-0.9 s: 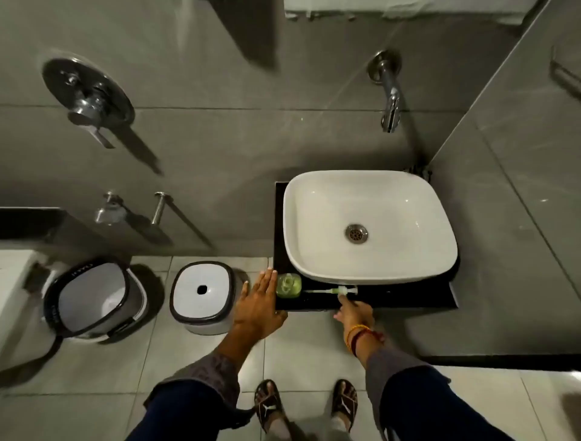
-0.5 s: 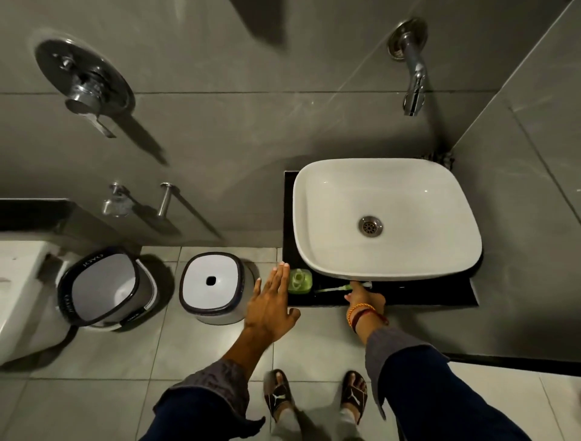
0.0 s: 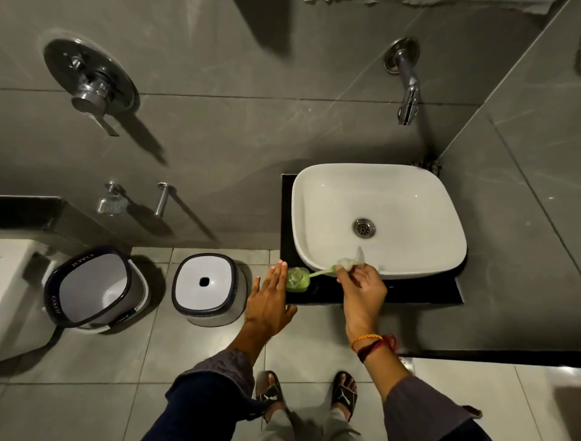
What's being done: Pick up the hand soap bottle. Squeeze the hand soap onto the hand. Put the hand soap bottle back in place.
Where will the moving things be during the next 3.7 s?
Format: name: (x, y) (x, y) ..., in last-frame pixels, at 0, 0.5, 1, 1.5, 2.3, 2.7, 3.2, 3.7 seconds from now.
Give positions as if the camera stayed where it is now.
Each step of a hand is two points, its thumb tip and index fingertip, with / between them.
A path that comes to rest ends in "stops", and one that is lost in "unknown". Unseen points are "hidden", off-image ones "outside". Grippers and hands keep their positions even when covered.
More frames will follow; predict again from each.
white soap pump with dip tube: (344, 266) (303, 272) (297, 271) stops
right hand: (339, 268)/(348, 267) (298, 280)/(305, 270) (292, 275)/(298, 266) (289, 272)/(301, 271) (289, 276)/(303, 276) (291, 271)/(301, 265) (292, 271)/(305, 265) (294, 290)/(307, 265)

